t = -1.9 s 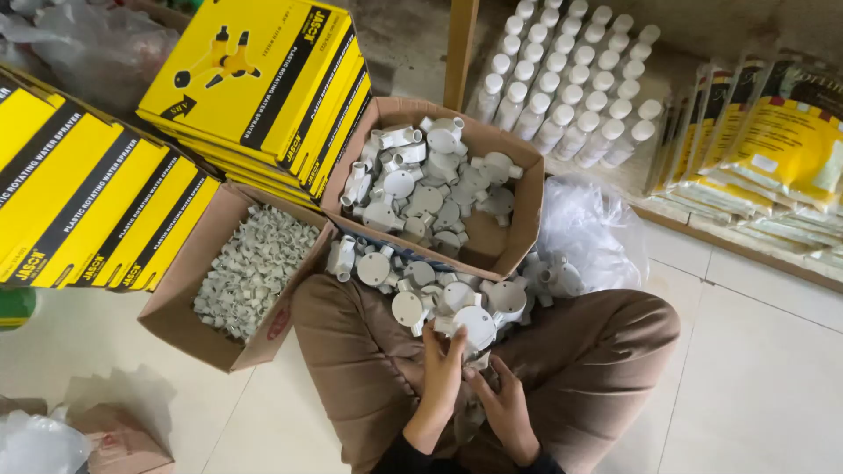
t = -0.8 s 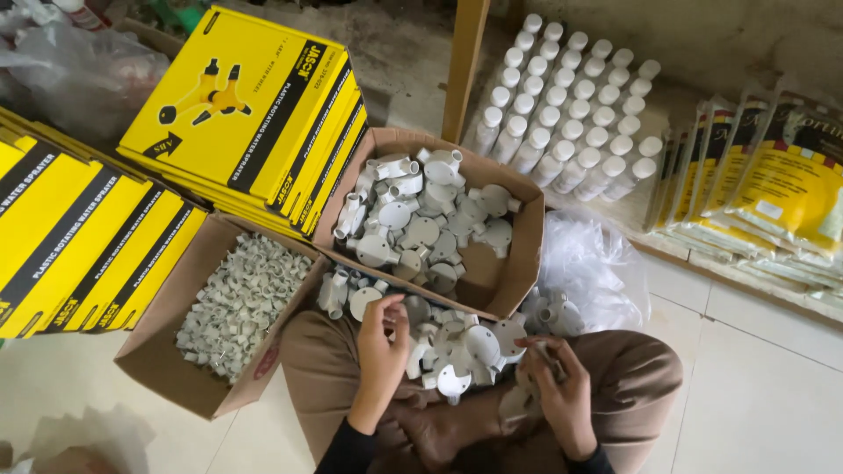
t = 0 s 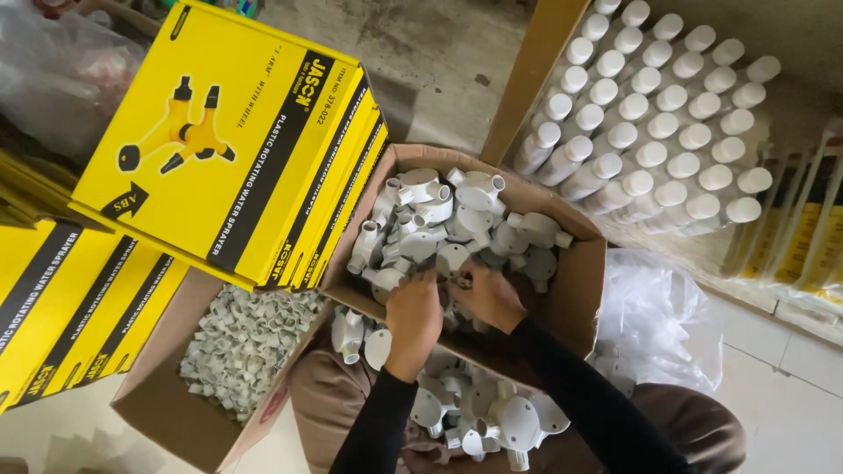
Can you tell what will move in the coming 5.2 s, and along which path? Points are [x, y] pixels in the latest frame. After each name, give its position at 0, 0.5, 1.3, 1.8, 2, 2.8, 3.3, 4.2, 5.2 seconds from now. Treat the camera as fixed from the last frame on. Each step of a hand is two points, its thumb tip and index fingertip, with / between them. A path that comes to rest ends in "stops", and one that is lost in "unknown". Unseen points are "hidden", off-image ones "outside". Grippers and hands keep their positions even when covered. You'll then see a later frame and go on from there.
white round junction box: hidden [446, 279] outside outside outside outside outside outside outside
gray-beige cloth: [462, 279] [498, 267] outside outside outside outside outside outside outside
left hand: [426, 295]/[433, 283] [452, 281]/[403, 243] outside outside outside outside outside outside outside
right hand: [447, 287]/[459, 279] [476, 259]/[477, 258] outside outside outside outside outside outside outside

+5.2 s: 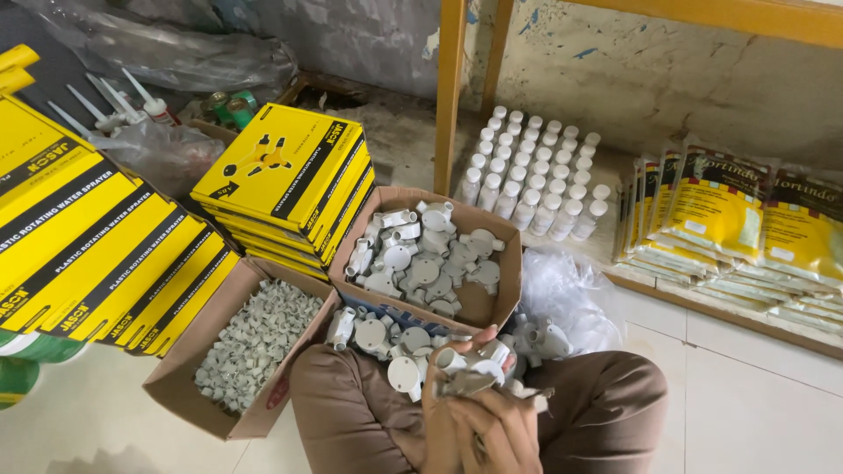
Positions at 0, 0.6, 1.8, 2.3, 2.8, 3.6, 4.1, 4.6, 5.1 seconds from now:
white round junction box: [474, 370] [482, 368] [474, 384] [453, 379] [462, 367] [450, 372] [443, 367] [462, 369] [446, 368]
gray-beige cloth: [482, 388] [497, 383] [514, 376] [500, 374] [483, 391] [489, 368] [465, 385] [469, 387] [513, 407]
left hand: [459, 364]/[476, 404] [436, 372]/[464, 349] [443, 373]/[478, 346] [411, 377]/[446, 344] [413, 351]/[454, 328] [408, 360]/[445, 337] [400, 361]/[429, 335] [424, 354]/[454, 335] [451, 360]/[432, 333]
right hand: [451, 399]/[451, 399] [468, 393]/[465, 390] [497, 365]/[496, 364] [480, 387]/[483, 383] [458, 406]/[457, 400] [472, 383]/[474, 377] [452, 398]/[451, 391] [445, 405]/[445, 396] [499, 391]/[498, 383]

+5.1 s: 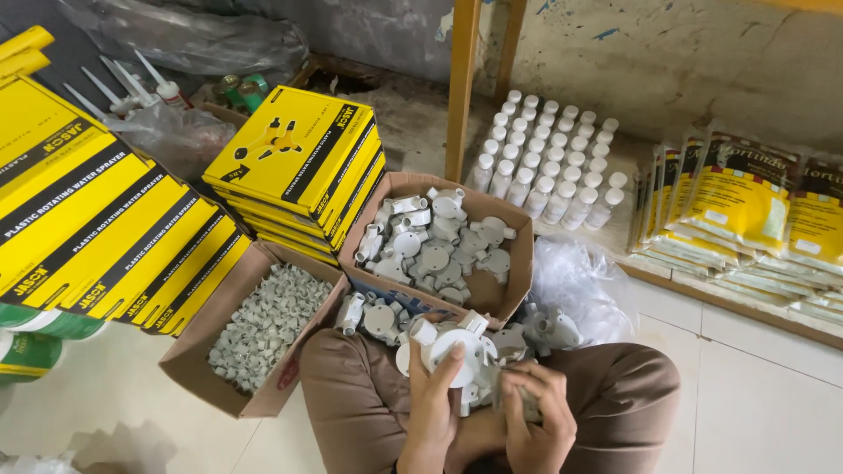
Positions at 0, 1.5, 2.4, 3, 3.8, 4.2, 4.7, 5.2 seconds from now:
white round junction box: [453, 357] [467, 361] [464, 363] [476, 358] [477, 354] [465, 359] [466, 363] [467, 369]
gray-beige cloth: [520, 398] [496, 404] [504, 373] [488, 406] [489, 384] [492, 389] [506, 388] [500, 373]
left hand: [458, 350]/[439, 322] [444, 345]/[462, 317] [438, 379]/[455, 353] [448, 375]/[466, 347] [448, 377]/[470, 347] [436, 376]/[453, 349] [441, 382]/[458, 358] [447, 385]/[466, 358]
right hand: [506, 381]/[505, 373] [511, 362]/[502, 353] [501, 353]/[504, 348] [487, 397]/[486, 392] [483, 379]/[486, 374] [486, 376]/[487, 371] [494, 362]/[496, 359] [490, 363]/[494, 358]

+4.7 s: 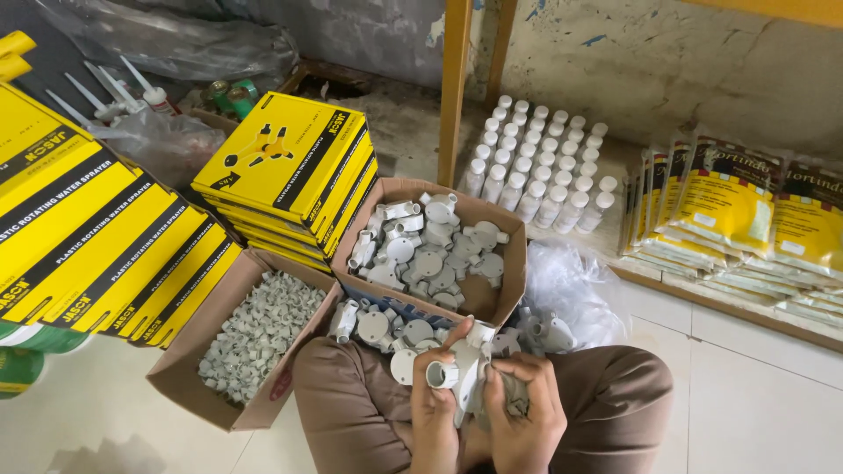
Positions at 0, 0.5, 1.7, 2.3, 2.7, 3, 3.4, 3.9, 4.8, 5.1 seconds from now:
white round junction box: [465, 370] [465, 375] [456, 356] [458, 364] [485, 393] [474, 400] [484, 398] [503, 401] [461, 382] [463, 386]
gray-beige cloth: [504, 394] [498, 379] [479, 373] [491, 395] [531, 385] [512, 390] [528, 390] [538, 406] [497, 397] [508, 395]
left hand: [440, 390]/[456, 365] [446, 393]/[464, 365] [424, 368]/[448, 342] [432, 372]/[432, 322] [499, 407]/[481, 331] [495, 425]/[464, 344] [487, 424]/[465, 341] [478, 396]/[508, 369] [425, 397]/[420, 369] [459, 379]/[446, 356]
right hand: [492, 368]/[494, 365] [488, 369]/[492, 363] [465, 376]/[468, 369] [485, 378]/[485, 371] [508, 367]/[505, 358] [498, 397]/[489, 380] [490, 411]/[504, 369] [515, 412]/[530, 381] [503, 389]/[489, 381] [507, 397]/[502, 384]

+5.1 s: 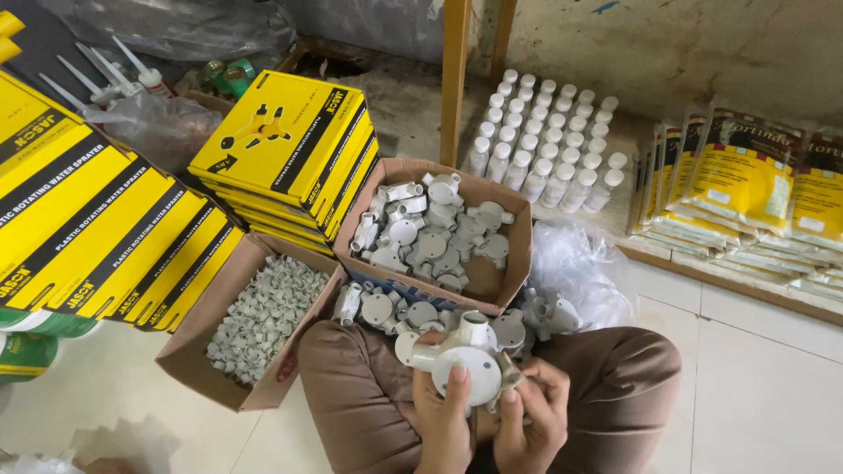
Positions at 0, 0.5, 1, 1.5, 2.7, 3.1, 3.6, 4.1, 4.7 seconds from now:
white round junction box: [465, 373] [454, 356] [463, 366] [452, 345] [462, 378] [459, 367] [457, 357] [464, 403] [463, 375]
gray-beige cloth: [510, 382] [490, 388] [508, 375] [479, 371] [492, 373] [496, 392] [499, 357] [509, 377] [496, 351]
left hand: [460, 366]/[448, 342] [437, 353]/[450, 330] [458, 353]/[472, 328] [431, 339]/[473, 329] [435, 368]/[452, 335] [429, 363]/[453, 339] [483, 383]/[448, 327] [460, 385]/[470, 374] [479, 386]/[460, 364]
right hand: [509, 384]/[504, 371] [471, 396]/[481, 390] [506, 364]/[493, 343] [470, 391]/[458, 385] [481, 372]/[483, 365] [479, 391]/[490, 362] [485, 363]/[484, 345] [490, 387]/[476, 366] [488, 334]/[495, 346]

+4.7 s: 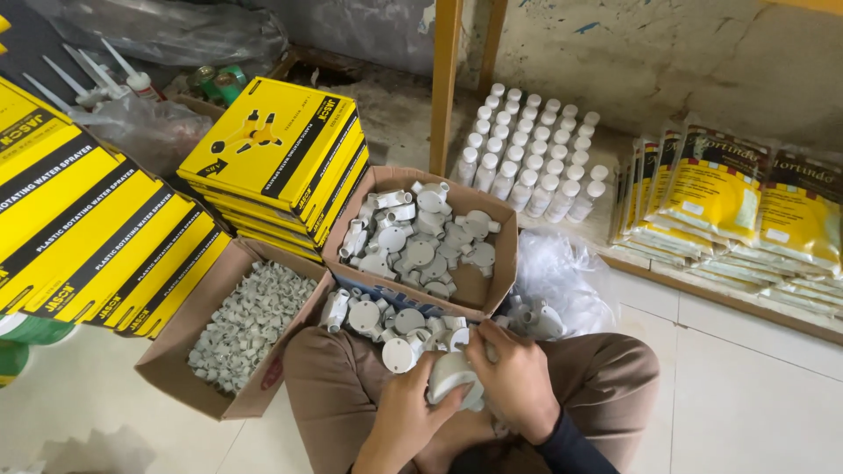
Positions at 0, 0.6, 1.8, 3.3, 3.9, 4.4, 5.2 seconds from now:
white round junction box: [453, 378] [469, 447] [440, 364] [439, 360] [455, 348] [452, 354] [417, 316]
gray-beige cloth: [485, 354] [491, 409] [466, 404] [477, 364] [476, 405] [487, 412] [439, 385]
left hand: [469, 389]/[449, 367] [458, 403]/[468, 404] [427, 372]/[440, 348] [403, 389]/[410, 362] [442, 371]/[420, 351] [438, 362]/[419, 335] [420, 332]/[410, 316]
right hand: [477, 337]/[484, 349] [516, 376]/[483, 394] [478, 374]/[464, 360] [479, 382]/[478, 353] [477, 363]/[458, 358] [471, 398]/[464, 385] [471, 352]/[464, 347]

